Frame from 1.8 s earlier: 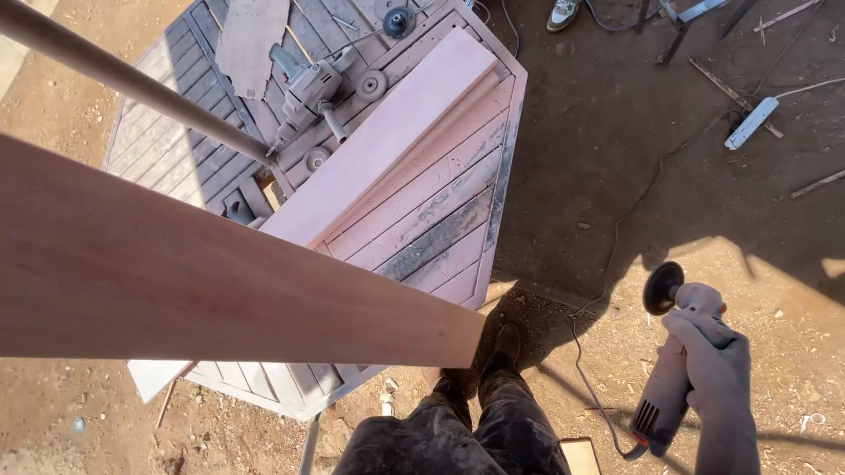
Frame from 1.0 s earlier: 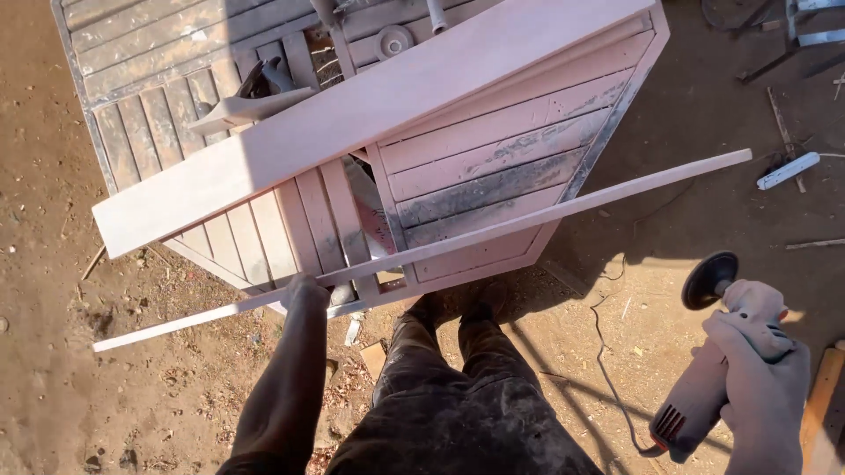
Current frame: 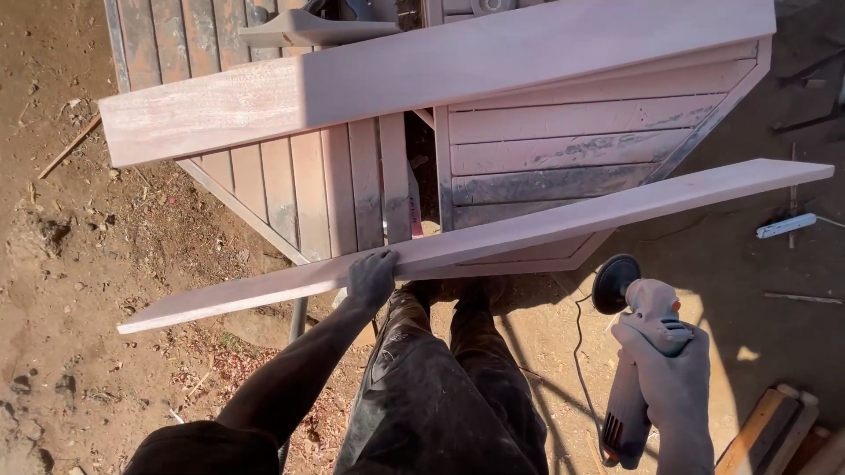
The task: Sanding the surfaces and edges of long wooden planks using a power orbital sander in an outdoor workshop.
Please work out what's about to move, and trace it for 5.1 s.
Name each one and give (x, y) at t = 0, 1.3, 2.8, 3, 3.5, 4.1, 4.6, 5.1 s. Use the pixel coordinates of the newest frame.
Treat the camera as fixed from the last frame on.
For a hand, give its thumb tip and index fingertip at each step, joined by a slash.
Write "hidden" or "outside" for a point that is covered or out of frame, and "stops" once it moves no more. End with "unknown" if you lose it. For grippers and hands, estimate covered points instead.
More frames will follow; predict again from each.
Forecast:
long wooden plank: (456, 245) (457, 239) (487, 233) (486, 233) (461, 240) (472, 234) (462, 237) (458, 235)
corded power sander with black disc: (640, 350) (585, 245) (619, 247) (676, 231) (535, 255) (637, 227) (661, 230) (603, 235)
left hand: (393, 262)/(394, 263) (389, 261)/(394, 252) (385, 262)/(391, 252) (383, 264)/(391, 254) (384, 262)/(391, 253) (378, 266)/(385, 253) stops
right hand: (615, 326)/(649, 333) (560, 248)/(604, 239) (602, 253)/(641, 244) (646, 236)/(694, 234) (522, 260)/(557, 241) (613, 234)/(656, 225) (644, 239)/(685, 227) (592, 247)/(625, 229)

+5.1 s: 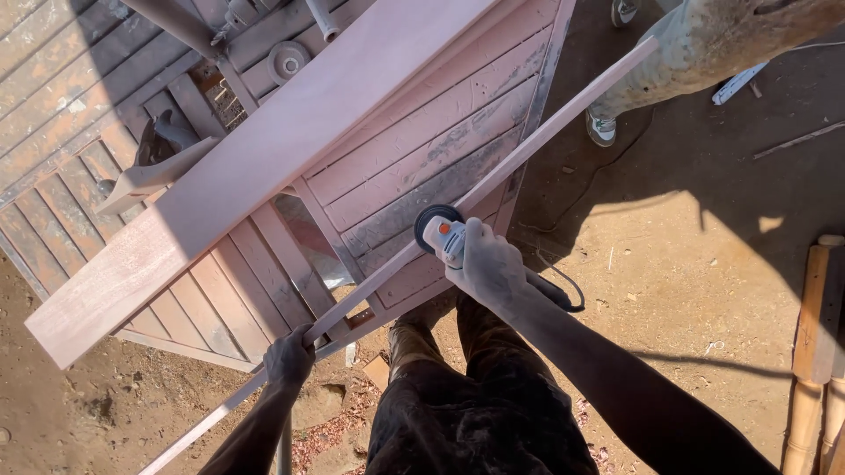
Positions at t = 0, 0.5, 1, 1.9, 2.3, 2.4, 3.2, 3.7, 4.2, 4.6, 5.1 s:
corded power sander with black disc: (457, 247) (570, 165) (491, 214) (539, 176) (630, 100) (654, 76) (675, 67) (629, 97) (624, 107) (696, 56) (565, 151)
left hand: (311, 347)/(314, 331) (311, 341)/(316, 329) (411, 268)/(399, 261) (409, 267)/(401, 262) (409, 267)/(401, 263) (409, 267)/(402, 266) stops
right hand: (453, 262)/(473, 231) (541, 186)/(589, 157) (481, 230)/(508, 201) (522, 188)/(559, 170) (598, 122)/(649, 97) (623, 97)/(676, 75) (644, 88)/(696, 63) (604, 117)/(648, 90) (598, 133)/(640, 103) (660, 78)/(717, 57) (552, 168)/(588, 139)

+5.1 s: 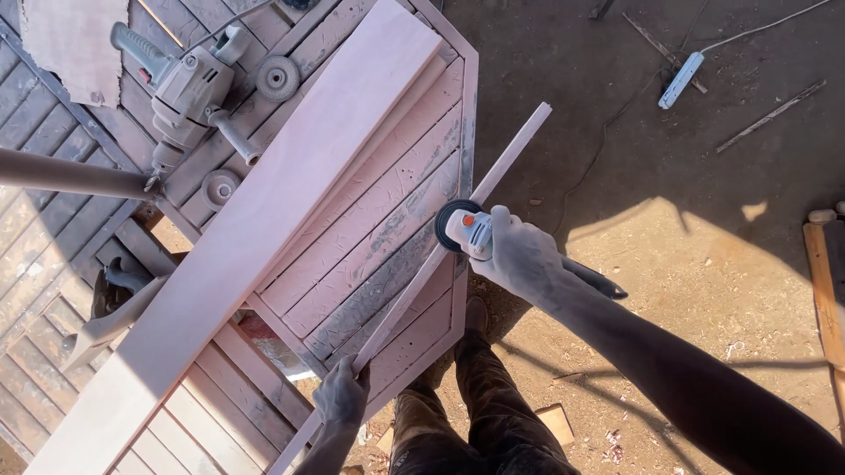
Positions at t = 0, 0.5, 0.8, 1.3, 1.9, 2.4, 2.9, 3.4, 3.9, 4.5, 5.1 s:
long wooden plank: (354, 369) (353, 371) (354, 366) (357, 364) (341, 381) (342, 384) (345, 379) (348, 372) (347, 373) (345, 375) (351, 367)
corded power sander with black disc: (481, 237) (551, 150) (451, 274) (463, 263) (447, 271) (351, 408) (443, 290) (389, 359) (412, 316) (452, 262) (485, 207)
left hand: (369, 361)/(359, 365) (368, 361)/(358, 364) (369, 362)/(358, 361) (370, 364)/(359, 357) (339, 404)/(326, 399) (305, 452)/(299, 439) (305, 454)/(300, 439) (304, 453)/(299, 439) (303, 454)/(298, 442) stops
right hand: (472, 256)/(500, 222) (523, 177)/(572, 143) (445, 297)/(470, 263) (457, 285)/(481, 250) (433, 295)/(466, 259) (347, 427)/(358, 389) (422, 314)/(458, 280) (384, 377)/(402, 340) (402, 340)/(429, 301) (434, 285)/(468, 253) (465, 231)/(502, 199)

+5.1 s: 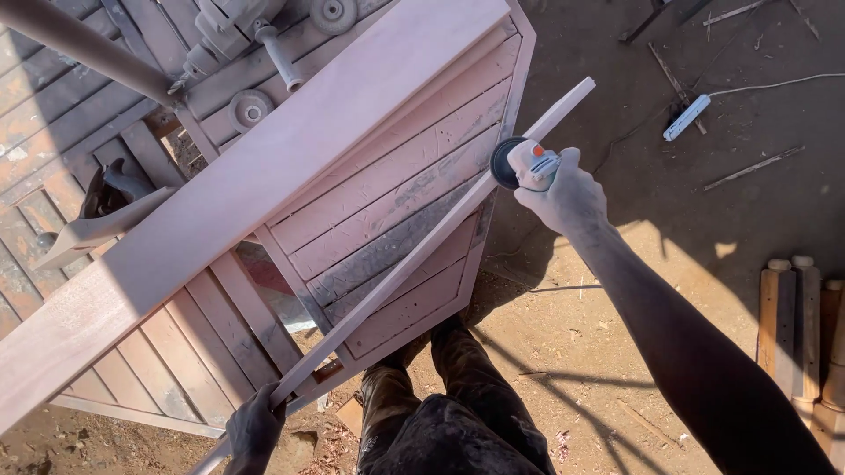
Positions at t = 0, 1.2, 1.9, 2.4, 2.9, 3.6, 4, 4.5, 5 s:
long wooden plank: (350, 322) (311, 356) (302, 359) (326, 338) (276, 366) (195, 437) (205, 442) (179, 467) (171, 463)
corded power sander with black disc: (541, 173) (357, 371) (230, 442) (388, 316) (360, 337) outside outside outside outside
left hand: (285, 398)/(281, 387) outside outside outside (171, 460)/(161, 458) outside outside outside outside
right hand: (517, 192)/(558, 169) (325, 392)/(366, 344) (223, 470)/(238, 420) (360, 333)/(405, 300) (335, 358)/(376, 314) outside/(199, 452) outside outside outside

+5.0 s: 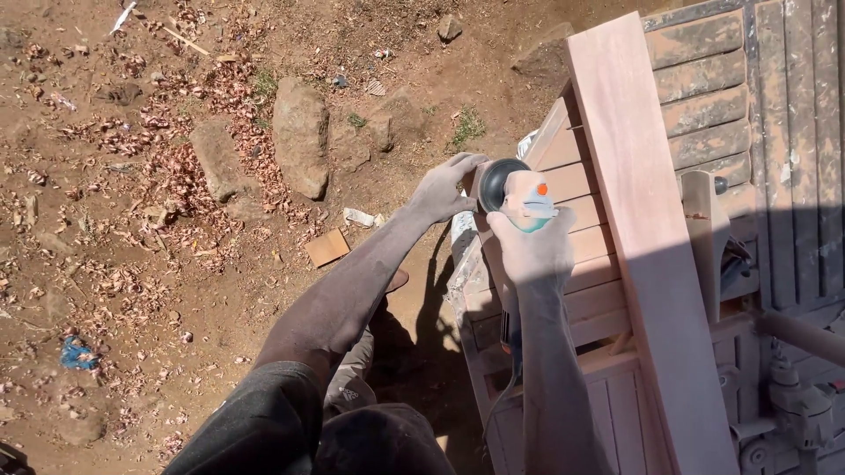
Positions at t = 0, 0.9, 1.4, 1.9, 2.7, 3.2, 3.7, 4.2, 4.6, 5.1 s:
long wooden plank: (504, 290) (576, 421) (580, 420) (560, 458) outside (582, 460) (570, 446) (564, 438) (565, 443) (558, 434)
corded power sander with black disc: (529, 211) outside outside outside outside outside outside outside outside outside
left hand: (483, 209)/(487, 158) (489, 217)/(488, 158) (502, 236)/(486, 182) (443, 260)/(405, 225) (531, 362)/(511, 265) (547, 426)/(552, 424) (527, 395)/(540, 391) (530, 396)/(538, 388) (531, 394)/(539, 389) (525, 388)/(536, 382)
right hand: (493, 220)/(552, 215) outside unknown

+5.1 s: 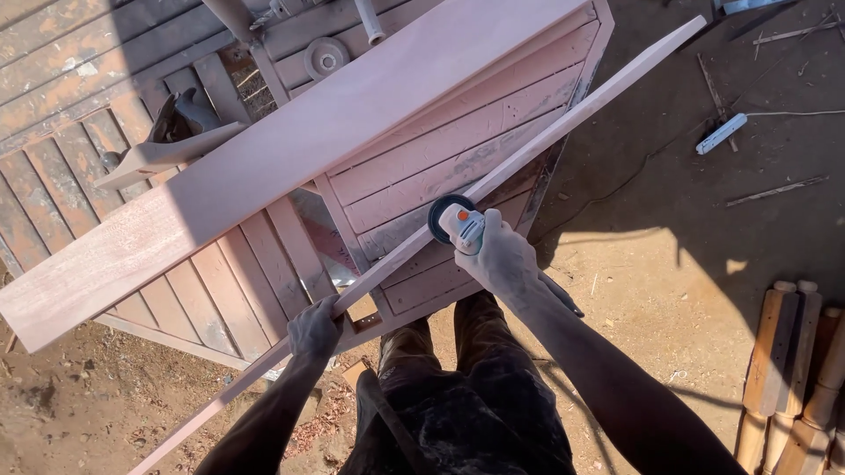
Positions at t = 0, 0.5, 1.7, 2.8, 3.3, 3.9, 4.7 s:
long wooden plank: (409, 247) (405, 249) (412, 241) (448, 209) (446, 211) (441, 216) (438, 218)
corded power sander with black disc: (469, 232) (470, 230) (553, 162) (582, 136) (539, 165) (620, 92) (729, 6)
left hand: (343, 313)/(340, 298) (342, 312)/(339, 298) (345, 310)/(342, 298) (442, 231)/(431, 219) (436, 233)/(429, 218) (440, 232)/(431, 217) (434, 234)/(425, 220)
right hand: (456, 251)/(486, 221) (460, 248)/(489, 220) (532, 182)/(570, 164) (564, 153)/(602, 126) (529, 185)/(554, 154) (597, 109)/(637, 85) (700, 26)/(749, 9)

